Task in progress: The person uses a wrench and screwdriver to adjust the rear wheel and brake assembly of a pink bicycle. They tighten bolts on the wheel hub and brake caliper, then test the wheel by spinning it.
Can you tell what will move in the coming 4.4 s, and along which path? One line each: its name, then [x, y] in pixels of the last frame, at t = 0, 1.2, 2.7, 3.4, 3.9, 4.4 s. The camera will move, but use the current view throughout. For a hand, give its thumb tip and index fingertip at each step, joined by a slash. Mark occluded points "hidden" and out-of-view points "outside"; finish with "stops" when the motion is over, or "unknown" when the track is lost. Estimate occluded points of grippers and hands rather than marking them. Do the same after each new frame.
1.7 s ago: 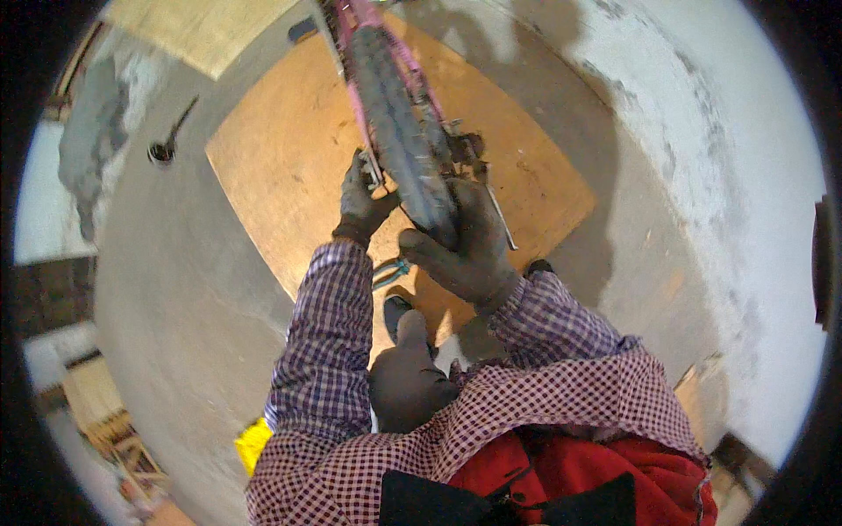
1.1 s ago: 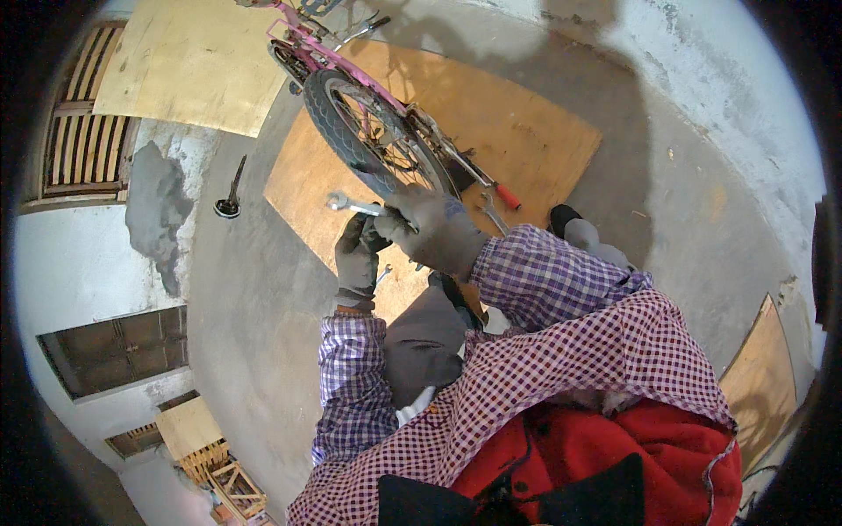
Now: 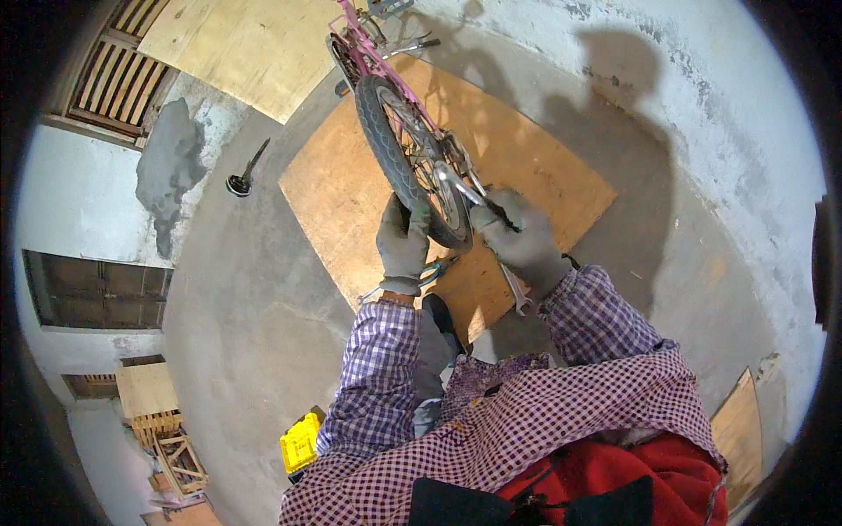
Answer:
silver open-end wrench: [466, 189] [420, 183] hidden [377, 215] [391, 211] [456, 196]
left hand: [424, 203]/[408, 189] [425, 324]/[422, 305] [429, 329]/[434, 324] [421, 328]/[420, 325] [420, 327]/[421, 326] [438, 315]/[432, 310]
right hand: [477, 212]/[485, 210] [428, 210]/[430, 210] [397, 224]/[397, 217] [387, 231]/[385, 221] [402, 228]/[405, 222] [464, 205]/[472, 204]

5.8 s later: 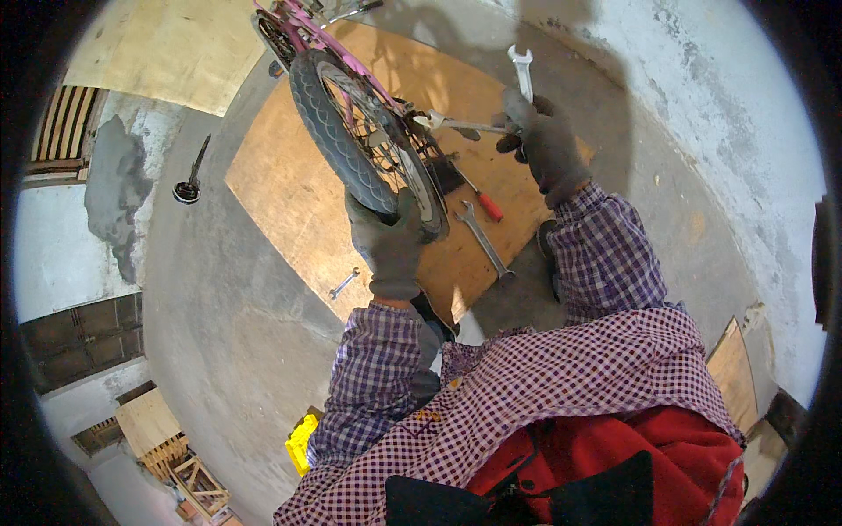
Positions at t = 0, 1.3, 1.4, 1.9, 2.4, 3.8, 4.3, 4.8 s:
silver open-end wrench: [524, 79] [549, 24] [562, 35] [492, 71] [512, 58] [520, 18] [528, 20] [527, 25]
rear wheel of the pink bicycle: [366, 142] [371, 125] [394, 111] [369, 132] [410, 144] [388, 150] [396, 144] [402, 137]
metal bicycle kickstand: [463, 125] [501, 50] [529, 68] stops
left hand: [407, 190]/[367, 177] [498, 142]/[464, 132] [519, 127]/[488, 113] [442, 178]/[410, 168] [487, 180]/[456, 172] [518, 193]/[485, 168] [540, 189]/[511, 156] [502, 138]/[468, 130]
right hand: [511, 86]/[504, 110] [544, 25]/[527, 27] [551, 35]/[540, 38] [486, 79]/[472, 91] [498, 74]/[490, 72] [520, 28]/[512, 49] [525, 37]/[520, 52] [528, 40]/[512, 49]

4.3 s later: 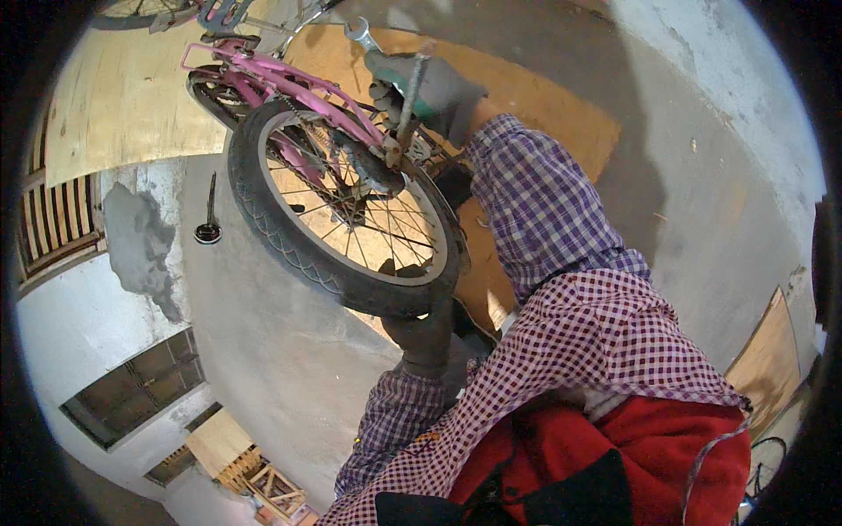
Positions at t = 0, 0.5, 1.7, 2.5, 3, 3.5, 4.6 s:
silver open-end wrench: [366, 41] [388, 34] [354, 76] [381, 78] [369, 125] [392, 130] [396, 101]
rear wheel of the pink bicycle: [343, 204] [369, 181] [388, 193] [381, 200] [352, 211] [354, 210] [346, 189]
left hand: [446, 284]/[393, 259] [372, 246]/[350, 231] [394, 248]/[338, 235] [362, 247]/[324, 242] [331, 262]/[294, 256] [338, 265]/[297, 257] [324, 240]/[281, 229]
right hand: [371, 72]/[377, 96] [390, 62]/[387, 77] [359, 90]/[369, 103] [385, 101]/[391, 102] [384, 141]/[387, 137] [403, 155]/[404, 152] [401, 124]/[407, 121]

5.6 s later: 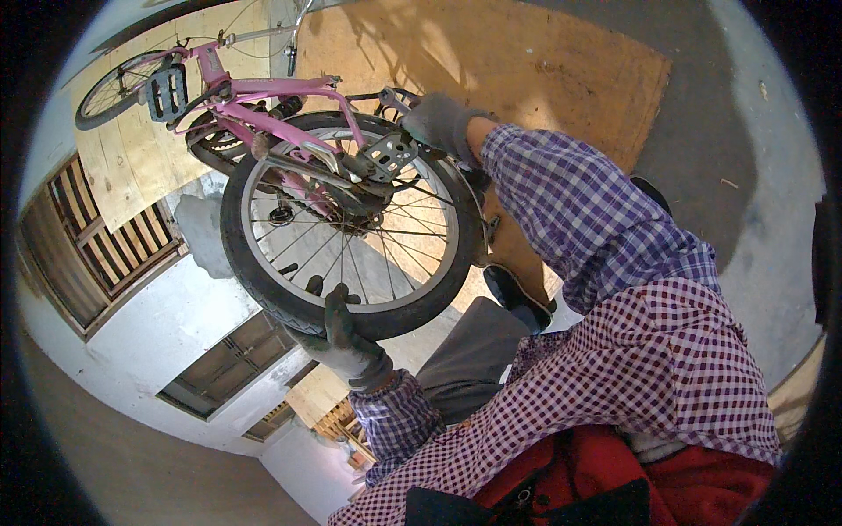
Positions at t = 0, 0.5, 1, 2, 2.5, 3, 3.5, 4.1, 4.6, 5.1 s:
silver open-end wrench: [399, 105] [383, 83] [366, 90] [200, 295] [383, 468] [375, 503] [381, 477] [375, 436] [338, 427] [363, 423]
rear wheel of the pink bicycle: [349, 224] [353, 226] [354, 230] [355, 206] [353, 220] [352, 236] [361, 210] stops
left hand: [332, 300]/[290, 289] [339, 303]/[298, 293] [342, 302]/[300, 296] [327, 374]/[285, 354] [323, 434]/[301, 406] [309, 460]/[293, 429] [362, 431]/[359, 409] [335, 453]/[342, 449] [348, 444]/[351, 438] [358, 438]/[360, 428]
right hand: [416, 136]/[414, 129] [391, 120]/[397, 107] [376, 121]/[384, 111] [210, 315]/[227, 294] [380, 477]/[391, 455] [378, 509]/[388, 489] [384, 485]/[400, 464] [378, 445]/[389, 430] [353, 436]/[350, 426] [373, 433]/[369, 422]

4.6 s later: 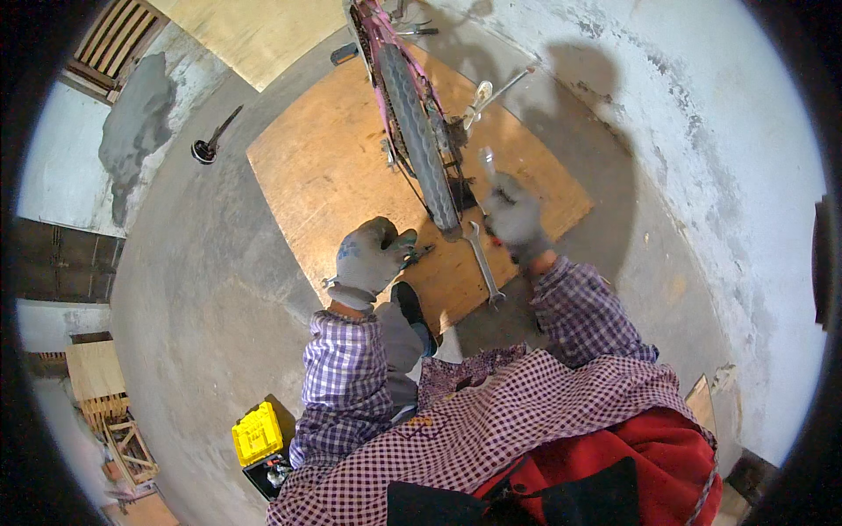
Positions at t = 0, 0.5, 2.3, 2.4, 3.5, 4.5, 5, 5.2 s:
silver open-end wrench: [491, 171] [472, 203] [462, 191] [458, 189] [425, 186] [451, 194] [450, 191] [436, 202]
rear wheel of the pink bicycle: [418, 138] [418, 138] [421, 138] [422, 136] [416, 131] [411, 140] [407, 163] [407, 163]
left hand: [412, 234]/[391, 246] [428, 234]/[417, 234] [447, 236]/[435, 231] [446, 236]/[435, 231] [415, 220]/[400, 230] [404, 240]/[384, 254] [285, 230]/[287, 223] [272, 239]/[271, 230]
right hand: [482, 196]/[478, 189] [477, 216]/[468, 211] [475, 214]/[469, 210] [473, 217]/[466, 212] [437, 207]/[439, 195] [465, 213]/[460, 218] [456, 207]/[451, 208] [446, 218]/[441, 214]

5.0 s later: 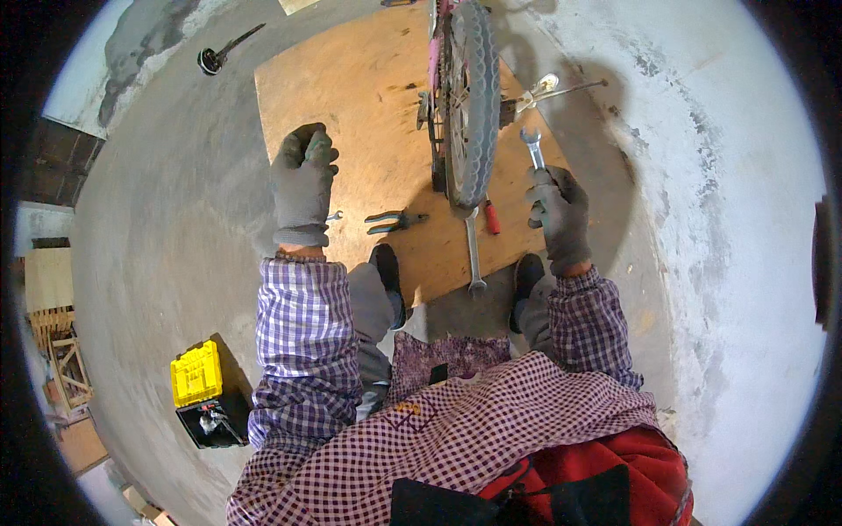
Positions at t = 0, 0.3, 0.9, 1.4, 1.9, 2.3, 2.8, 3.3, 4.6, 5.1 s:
silver open-end wrench: [537, 158] [520, 164] [509, 178] [509, 183] [516, 183] [546, 173] [594, 157] [582, 201] [464, 78] [494, 122]
left hand: [324, 134]/[325, 128] [300, 142]/[298, 132] [326, 154]/[326, 145] [331, 160]/[331, 149] [349, 159]/[347, 151] [378, 152]/[376, 145] [415, 153]/[405, 169] [508, 150]/[485, 168] [475, 100]/[469, 100] [490, 126]/[477, 123]
right hand: [540, 177]/[530, 176] [528, 184]/[517, 178] [519, 198]/[510, 190] [515, 206]/[507, 192] [525, 200]/[517, 189] [549, 196]/[539, 183] [587, 182]/[584, 165] [585, 213]/[583, 195] [509, 126]/[509, 126] [516, 130]/[514, 125]

